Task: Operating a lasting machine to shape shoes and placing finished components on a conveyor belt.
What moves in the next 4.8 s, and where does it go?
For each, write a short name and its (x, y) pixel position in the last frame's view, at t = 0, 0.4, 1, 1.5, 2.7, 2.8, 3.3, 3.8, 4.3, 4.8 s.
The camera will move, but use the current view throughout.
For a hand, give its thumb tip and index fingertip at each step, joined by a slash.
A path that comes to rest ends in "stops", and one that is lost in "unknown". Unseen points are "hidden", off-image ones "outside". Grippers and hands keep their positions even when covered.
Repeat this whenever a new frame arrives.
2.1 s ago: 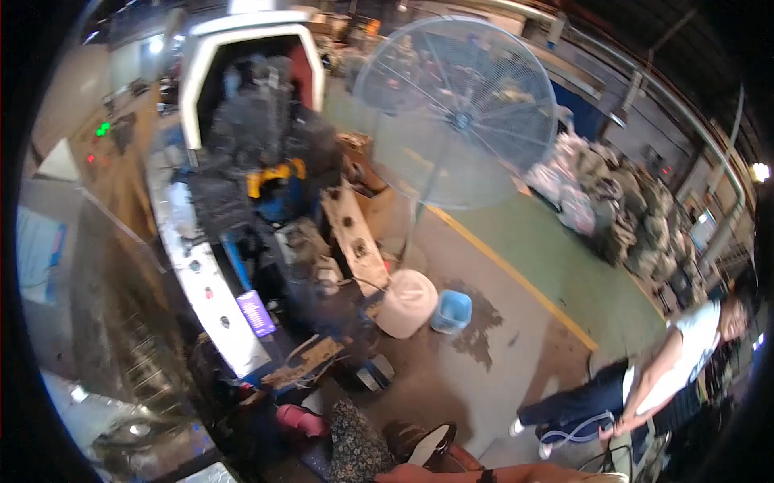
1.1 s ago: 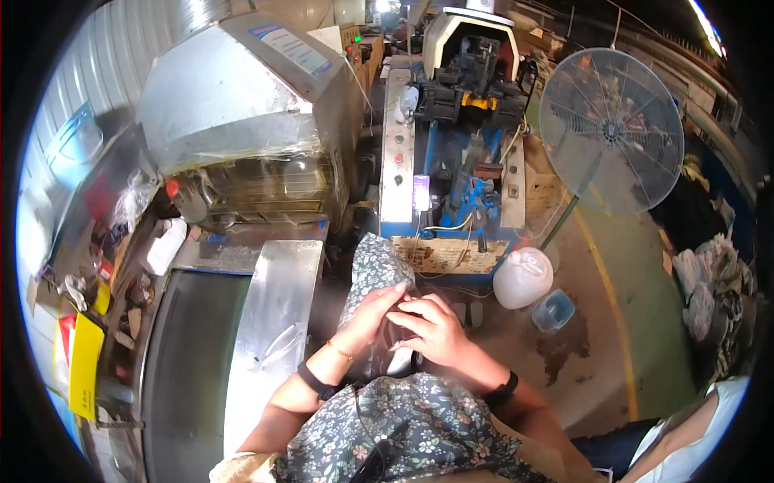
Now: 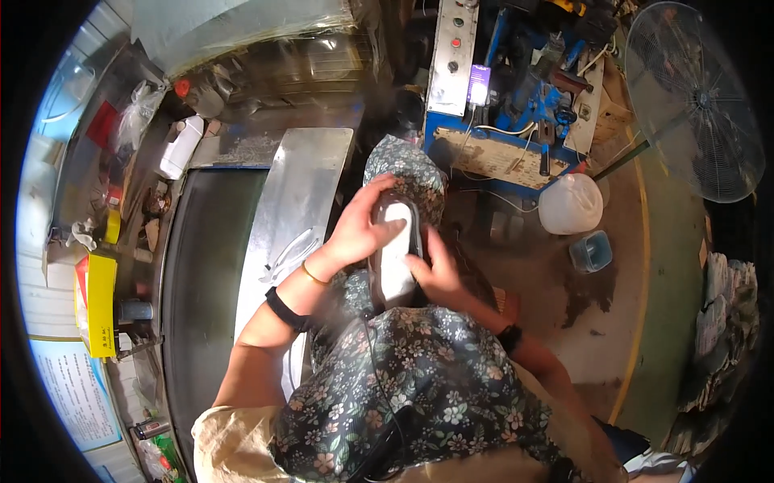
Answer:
dark brown leather shoe on a last with white insole: (397, 250) (407, 253) (403, 233) (390, 248) (395, 227) (397, 211) (404, 223) (417, 213) (589, 45) (569, 37)
left hand: (404, 222)/(398, 180) (405, 215)/(403, 192) (386, 187)/(398, 179) (372, 236)/(362, 237) (390, 168)/(395, 159) (384, 157)/(389, 145) (404, 192)/(394, 170) (401, 188)/(379, 160) (379, 254)/(385, 245) (368, 252)/(371, 248)
right hand: (413, 235)/(416, 218) (431, 221)/(416, 235) (416, 237)/(419, 211) (398, 248)/(418, 218) (422, 203)/(395, 211) (425, 179)/(399, 193) (406, 227)/(406, 213) (421, 256)/(436, 217) (580, 84)/(599, 66) (558, 60)/(570, 44)

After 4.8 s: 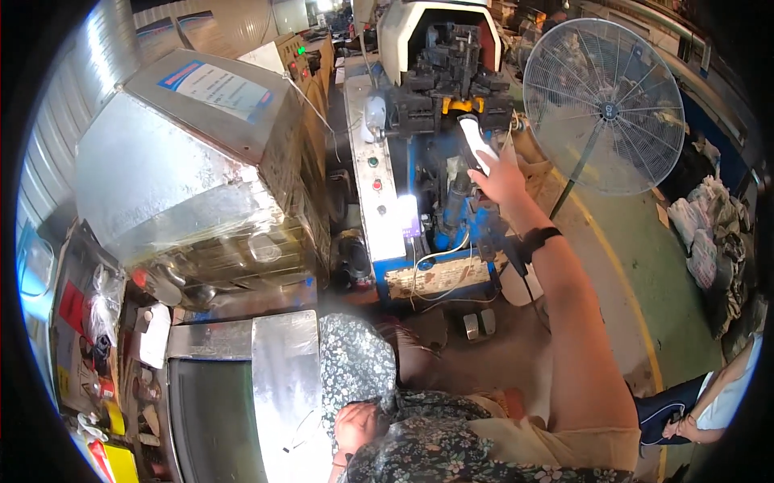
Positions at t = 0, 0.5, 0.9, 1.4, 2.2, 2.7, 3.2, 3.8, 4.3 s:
dark brown leather shoe on a last with white insole: (476, 145) (478, 146) (471, 131) (468, 117) (470, 112) (472, 109) (471, 110) (471, 121) (477, 150)
left hand: (371, 414)/(373, 410) (372, 405)/(374, 403) (373, 407)/(374, 404) (371, 408)/(372, 403) (376, 405)/(378, 399) (380, 404)/(379, 400) (380, 406)/(380, 403) (376, 402)/(377, 398) (395, 383)/(397, 374)
right hand: (475, 175)/(480, 150) (473, 176)/(473, 154) (463, 156)/(465, 137) (459, 138)/(462, 120) (460, 129)/(464, 111) (460, 116)/(463, 102) (457, 123)/(460, 106) (461, 143)/(465, 122) (470, 196)/(482, 162)

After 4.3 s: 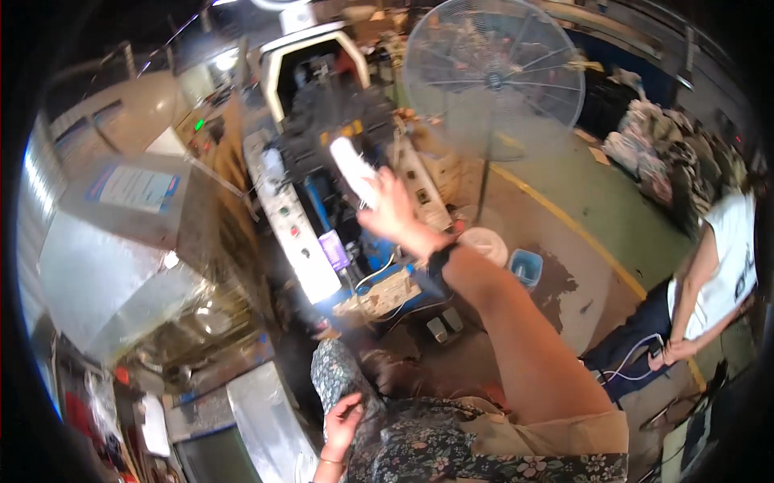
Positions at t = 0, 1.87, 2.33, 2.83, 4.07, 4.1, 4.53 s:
dark brown leather shoe on a last with white insole: (357, 171) (246, 371) hidden hidden hidden hidden hidden
dark brown leather shoe on a last with white insole: hidden hidden outside outside (397, 412) (394, 414) (352, 431)
left hand: (360, 407)/(359, 398) outside outside outside (339, 398)/(331, 374) (337, 398)/(326, 377) (312, 422)/(308, 410)
right hand: (365, 216)/(365, 180) (243, 357)/(243, 349) (343, 380)/(336, 377) (337, 392)/(325, 381) (345, 397)/(335, 383) (345, 399)/(335, 384) (338, 399)/(339, 415)

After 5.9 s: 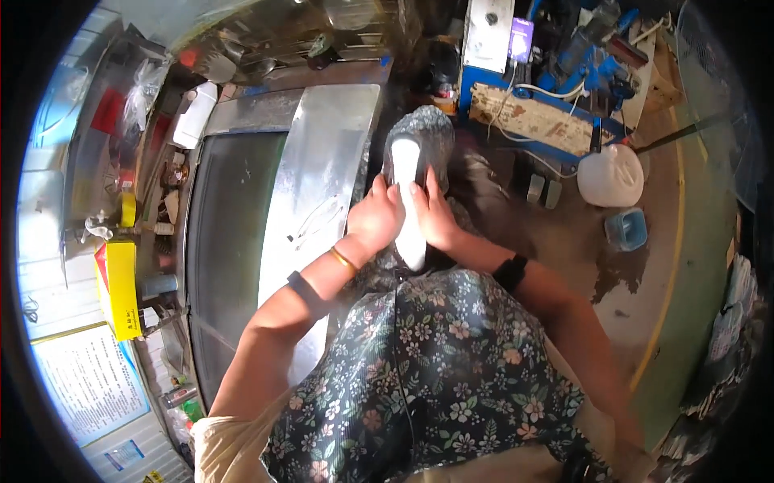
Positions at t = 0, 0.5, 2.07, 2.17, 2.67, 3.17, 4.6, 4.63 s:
dark brown leather shoe on a last with white insole: (408, 199) (406, 192) outside outside outside outside outside outside
left hand: (390, 193)/(380, 187) (370, 166)/(390, 163) (413, 213)/(413, 202) (414, 214)/(413, 202) (414, 219)/(409, 219) (412, 214)/(410, 212) (401, 220)/(405, 210) (401, 220)/(406, 210)
right hand: (411, 186)/(425, 162) (405, 174)/(405, 169) (603, 17)/(618, 1) (605, 17)/(619, 1) outside outside outside outside

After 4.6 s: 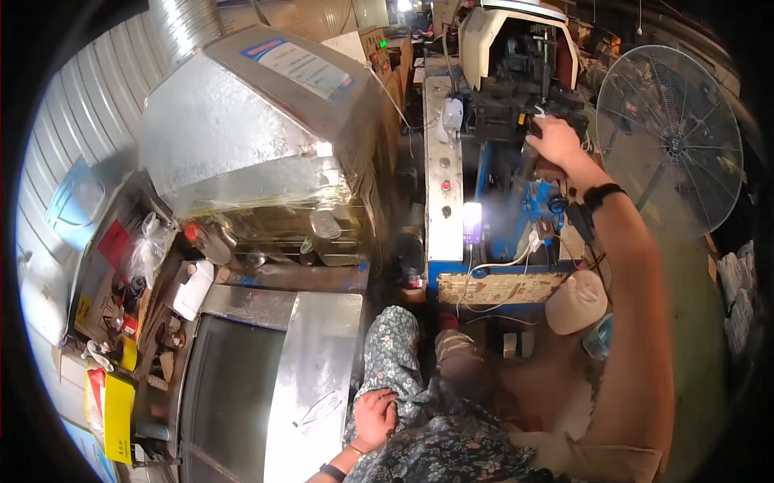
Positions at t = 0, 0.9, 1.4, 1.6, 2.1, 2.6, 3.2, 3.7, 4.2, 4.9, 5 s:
dark brown leather shoe on a last with white insole: (543, 124) (545, 133) (532, 179) (427, 289) (407, 386) (374, 391) (383, 383) (318, 276) hidden hidden hidden
left hand: (393, 405)/(396, 397) (400, 402)/(402, 394) (410, 362)/(410, 350) (370, 311)/(396, 287) (383, 359)/(402, 353) (292, 366)/(342, 342) (326, 365)/(345, 357) outside outside (225, 477)/(222, 477) outside/(221, 481)
right hand: (527, 141)/(532, 124) (535, 154)/(547, 126) (520, 232)/(545, 197) (431, 365)/(465, 301) (433, 358)/(404, 342) (432, 441)/(418, 393) (422, 402)/(405, 359) (327, 290)/(328, 275) (477, 347)/(478, 339) (438, 371)/(434, 363) (434, 365)/(429, 358)

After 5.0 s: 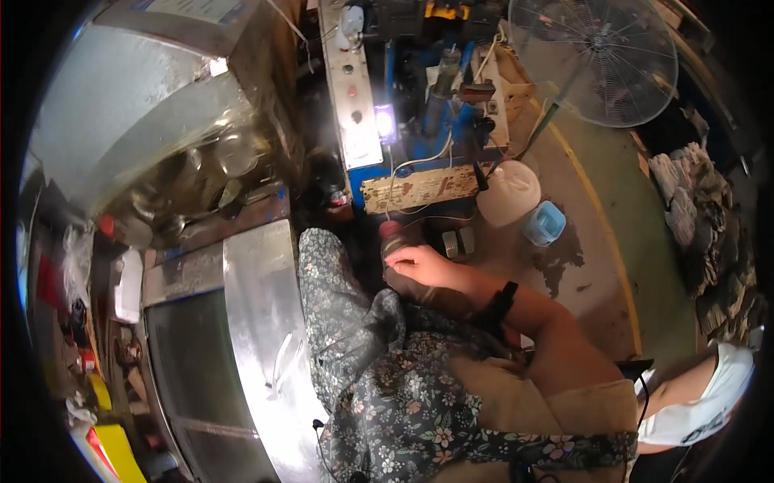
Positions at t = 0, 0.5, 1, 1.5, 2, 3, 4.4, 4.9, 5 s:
dark brown leather shoe on a last with white insole: (305, 467) (379, 320) (440, 325) (364, 318) (365, 307) (336, 321) (464, 40) (454, 21) (455, 17)
left hand: outside (335, 330)/(292, 301) (443, 305)/(422, 278) (342, 287)/(332, 272) (347, 273)/(335, 260) (293, 306)/(317, 289) (370, 323)/(368, 318) (367, 267)/(380, 245) (406, 234)/(442, 217)
right hand: (394, 267)/(386, 261) (364, 297)/(352, 243) (452, 340)/(437, 304) (372, 277)/(376, 300) (368, 294)/(370, 288) (326, 290)/(319, 275) (457, 68)/(460, 46) (440, 47)/(440, 29) (437, 41)/(439, 25)

